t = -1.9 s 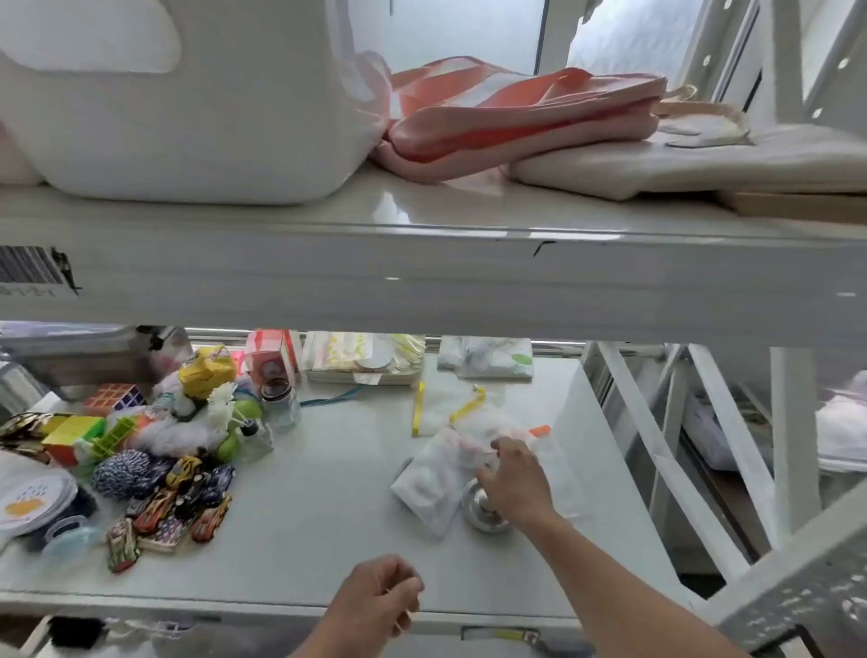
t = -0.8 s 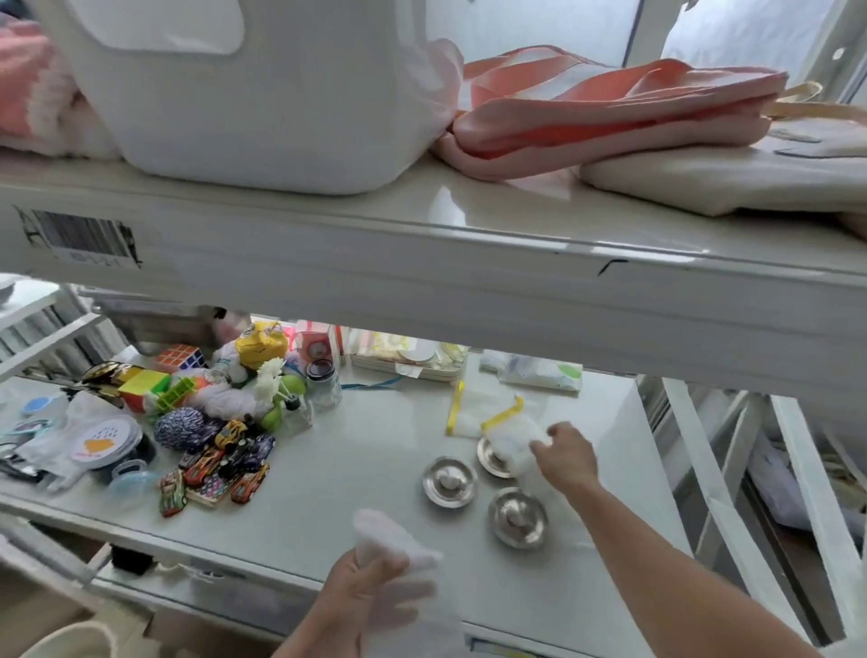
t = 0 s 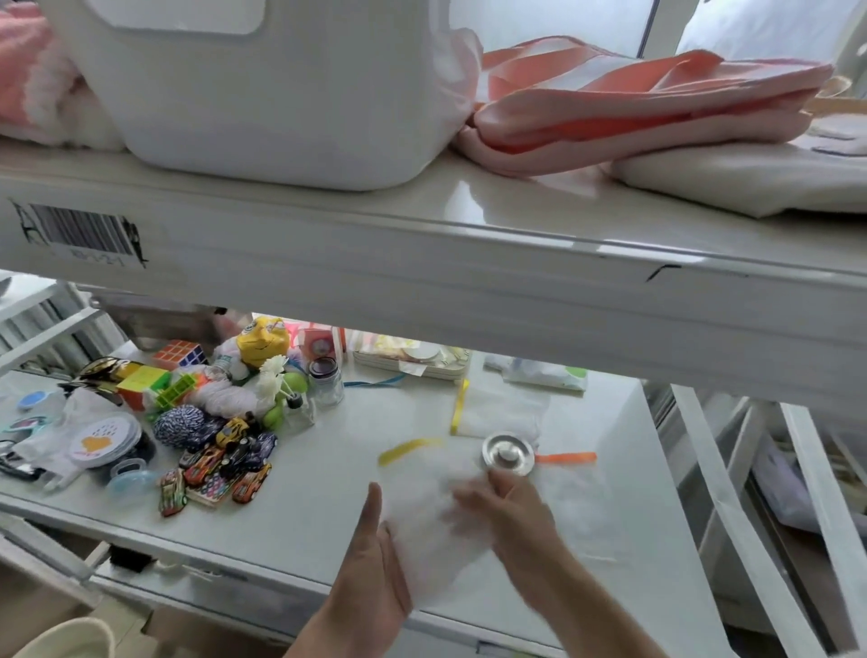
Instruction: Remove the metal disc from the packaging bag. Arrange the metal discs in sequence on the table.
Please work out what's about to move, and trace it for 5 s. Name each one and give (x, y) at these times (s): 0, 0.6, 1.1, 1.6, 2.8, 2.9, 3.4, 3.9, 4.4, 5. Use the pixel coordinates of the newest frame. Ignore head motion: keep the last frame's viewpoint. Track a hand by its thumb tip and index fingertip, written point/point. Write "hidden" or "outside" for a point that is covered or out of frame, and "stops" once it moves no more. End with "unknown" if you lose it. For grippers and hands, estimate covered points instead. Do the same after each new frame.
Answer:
large metal disc: (522, 521) (519, 515) (413, 555) (403, 581) (378, 564) (363, 572) (337, 603) (386, 523) (386, 540) (348, 545)
large mesh bag with yellow trim: (433, 513) (397, 585) (418, 628) (422, 633) (400, 622) (388, 628) (356, 649) (404, 586) hidden hidden
small mesh bag with yellow trim: (497, 410) (497, 410) (497, 410) (497, 410) (497, 410) (497, 410) (472, 392) (404, 532) (379, 604) (352, 596)
left hand: (388, 490)/(444, 505) (405, 544)/(424, 536) (433, 562)/(443, 551) (429, 618)/(434, 575) (395, 569)/(409, 556) (388, 577)/(391, 556) (359, 613)/(353, 542) (403, 531)/(409, 502) (401, 542)/(424, 541) (371, 549)/(378, 546)
right hand: (455, 499)/(457, 509) (506, 537)/(525, 502) (402, 583)/(430, 506) (585, 495)/(622, 490) (442, 544)/(438, 547) (468, 490)/(463, 492) (478, 411)/(481, 418) (438, 487)/(409, 486) (395, 556)/(398, 516) (440, 501)/(449, 462)

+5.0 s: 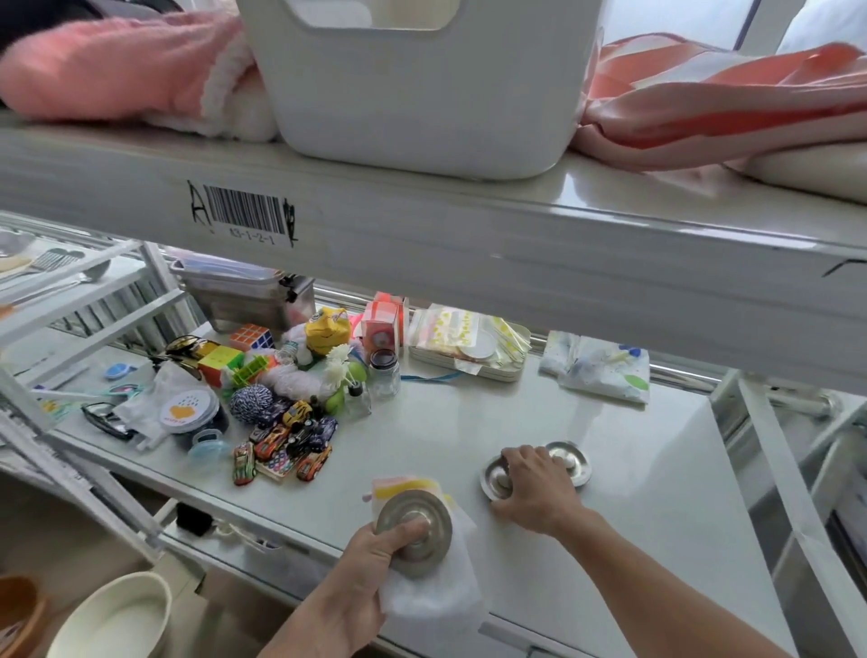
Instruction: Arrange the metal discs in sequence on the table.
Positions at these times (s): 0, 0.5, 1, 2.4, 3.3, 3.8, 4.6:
large metal disc: (413, 530) hidden hidden (312, 581) (352, 538) (363, 531) (348, 542)
medium metal disc: (504, 479) (434, 514) (437, 541) (316, 610) (335, 580) (343, 574) (381, 523)
small metal disc: (566, 464) (566, 464) (559, 462) (303, 651) (480, 436) (482, 422) (480, 422)
small mesh bag with yellow trim: (431, 577) (444, 583) (456, 593) outside (336, 636) (347, 618) (333, 603)
left hand: (434, 537)/(438, 536) (452, 507)/(465, 508) (455, 549)/(460, 532) (312, 631)/(341, 610) (337, 561)/(343, 547) (342, 544)/(350, 541) (329, 522)/(356, 541)
right hand: (496, 500)/(505, 462) (417, 555)/(424, 472) (547, 481)/(565, 454) outside (489, 450)/(500, 456) (495, 449)/(500, 446) (396, 529)/(398, 528)

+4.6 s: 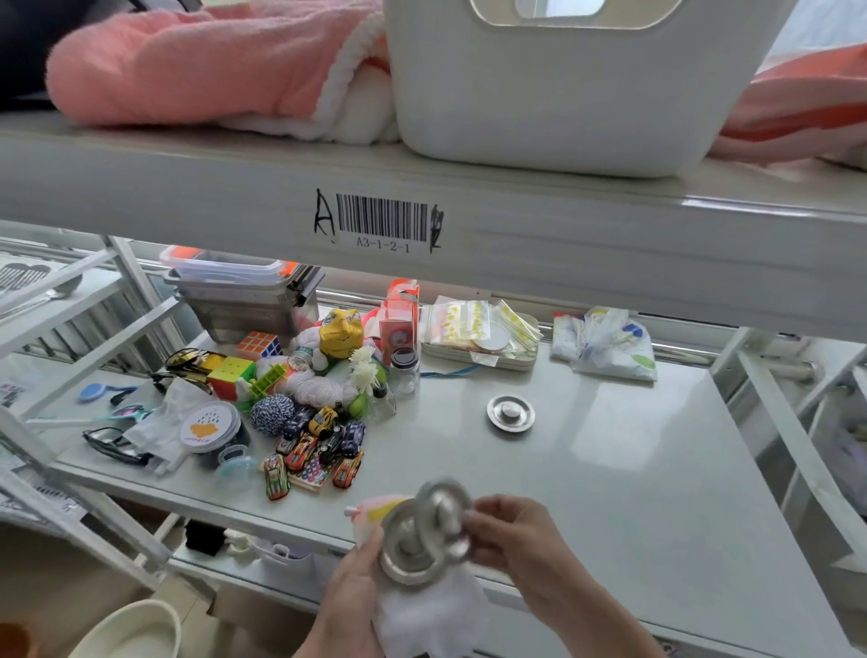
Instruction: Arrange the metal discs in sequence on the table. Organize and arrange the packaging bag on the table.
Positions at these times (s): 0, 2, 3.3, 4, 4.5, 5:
large metal disc: (410, 545) (496, 525) (508, 515) stops
medium metal disc: (443, 522) (505, 460) stops
mesh bag with pink trim: hidden hidden (483, 626) (496, 614) (506, 606) (537, 612)
small mesh bag with yellow trim: (428, 608) (402, 588) (621, 555) (588, 430) stops
left hand: (391, 527)/(419, 543) (367, 553)/(377, 547) (460, 568)/(482, 577) unknown
right hand: (461, 526)/(462, 526) (526, 545)/(521, 547) (622, 531)/(622, 540) (611, 436)/(621, 420) (610, 426)/(624, 421) (541, 588)/(550, 598)

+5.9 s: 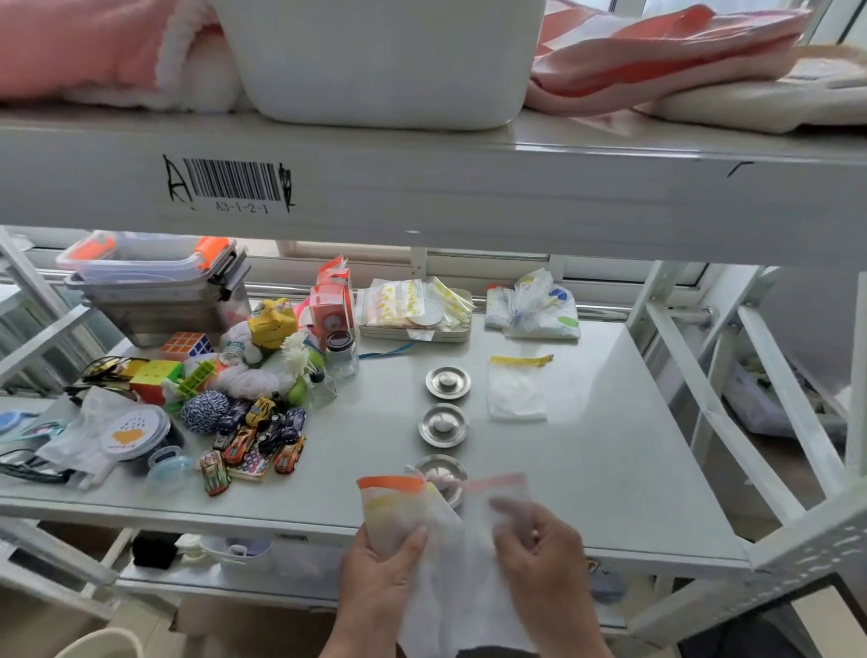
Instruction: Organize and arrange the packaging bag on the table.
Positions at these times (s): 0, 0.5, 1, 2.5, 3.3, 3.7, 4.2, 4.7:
mesh bag with pink trim: (496, 559) (445, 560) (477, 552) (591, 391) stops
mesh bag with orange trim: (409, 549) (400, 501) (413, 490) (478, 535) (465, 572) (499, 579) (525, 479) (522, 476)
left hand: (433, 546)/(422, 531) (431, 525)/(440, 515) (446, 498)/(457, 499) (475, 500)/(490, 490) (490, 546)/(477, 531) (453, 559)/(459, 549) (426, 574)/(438, 591) (429, 570)/(444, 577)
right hand: (494, 526)/(484, 511) (462, 537)/(457, 519) (507, 514)/(510, 515) (610, 391)/(618, 384) (485, 577)/(504, 568) (524, 540)/(485, 543) (544, 463)/(553, 472) (561, 489)/(568, 476)

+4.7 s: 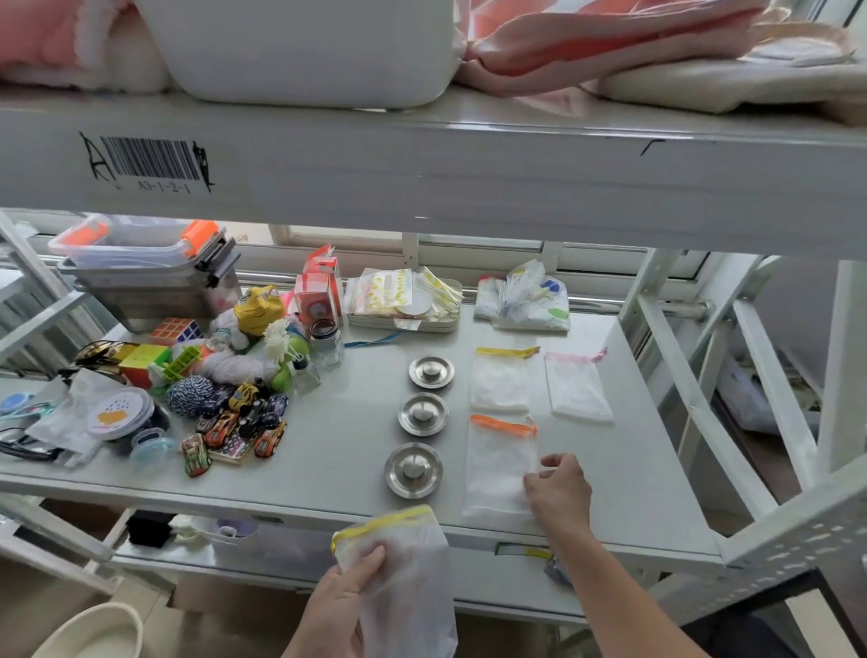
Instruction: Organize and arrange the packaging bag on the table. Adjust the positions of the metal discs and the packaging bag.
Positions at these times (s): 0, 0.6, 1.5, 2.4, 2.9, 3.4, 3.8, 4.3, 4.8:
large mesh bag with yellow trim: (401, 583) (475, 572) (572, 494) (554, 477) (546, 460) (560, 459) (577, 469) (574, 474) (572, 494)
left hand: (388, 553)/(400, 560) (478, 532)/(495, 533) (569, 483)/(571, 450) (578, 466)/(581, 444) (563, 473)/(572, 454) (546, 473)/(556, 473) (599, 457)/(587, 437) (599, 480)/(599, 457) (584, 489)/(582, 462)
right hand: (534, 479)/(543, 467) (505, 558)/(489, 550) (633, 500)/(645, 473) (627, 459)/(618, 452) (569, 497)/(570, 480) (624, 461)/(624, 470) (628, 490)/(613, 484) (625, 471)/(626, 448) (628, 470)/(620, 454)

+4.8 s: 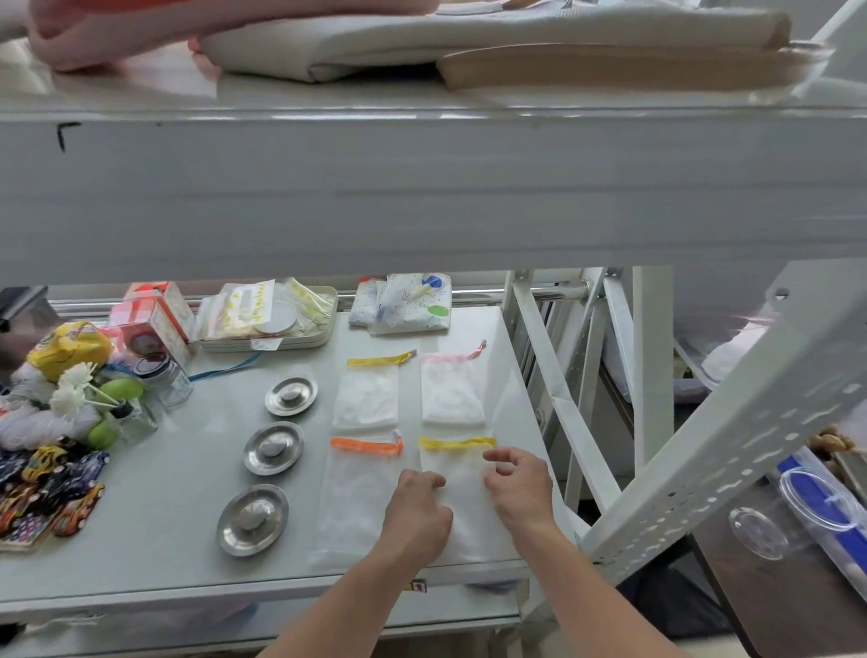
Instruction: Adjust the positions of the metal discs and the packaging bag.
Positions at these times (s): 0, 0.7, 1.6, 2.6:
large mesh bag with yellow trim: (463, 499) (459, 497) (494, 490) (494, 490)
left hand: (439, 508)/(443, 476) (438, 497)/(428, 466) (287, 420)/(297, 397) (264, 413)/(280, 389)
right hand: (491, 476)/(483, 460) (478, 467)/(477, 439) (382, 465)/(388, 430) (200, 645)/(227, 587)

